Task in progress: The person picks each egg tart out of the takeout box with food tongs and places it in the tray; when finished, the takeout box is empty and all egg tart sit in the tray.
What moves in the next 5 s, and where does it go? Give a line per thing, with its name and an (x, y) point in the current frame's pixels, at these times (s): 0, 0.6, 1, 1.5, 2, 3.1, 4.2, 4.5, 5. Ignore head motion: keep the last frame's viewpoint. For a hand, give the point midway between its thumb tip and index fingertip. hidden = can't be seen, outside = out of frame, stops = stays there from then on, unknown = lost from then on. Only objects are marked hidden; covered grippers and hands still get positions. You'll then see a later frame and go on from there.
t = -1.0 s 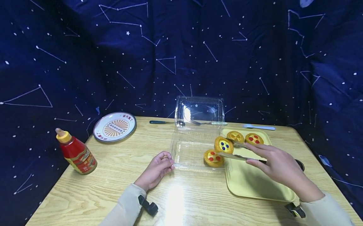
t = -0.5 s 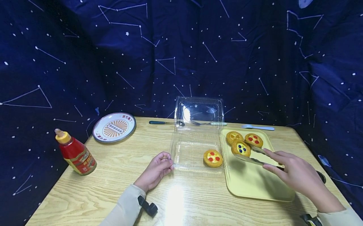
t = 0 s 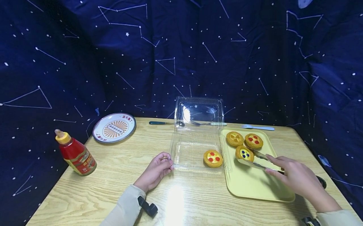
metal food tongs: (279, 167) (273, 166) (272, 167) (277, 167) (273, 165) (243, 158) (237, 159) stops
right hand: (268, 163) (262, 162) (261, 162) (266, 161) (261, 160) (232, 157) (226, 158) stops

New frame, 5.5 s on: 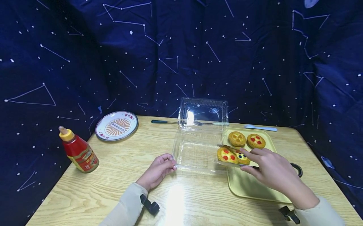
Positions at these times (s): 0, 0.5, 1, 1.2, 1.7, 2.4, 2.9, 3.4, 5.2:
metal food tongs: (258, 162) (282, 166) (299, 172) (298, 172) (293, 172) (294, 173) (294, 172) (297, 160) hidden
egg tart with red berries: (227, 157) (249, 158) (266, 159) (267, 158) (265, 158) (263, 159) stops
right hand: (243, 159) (267, 162) (283, 165) (283, 164) (281, 163) (284, 164) (287, 163) (295, 153) unknown

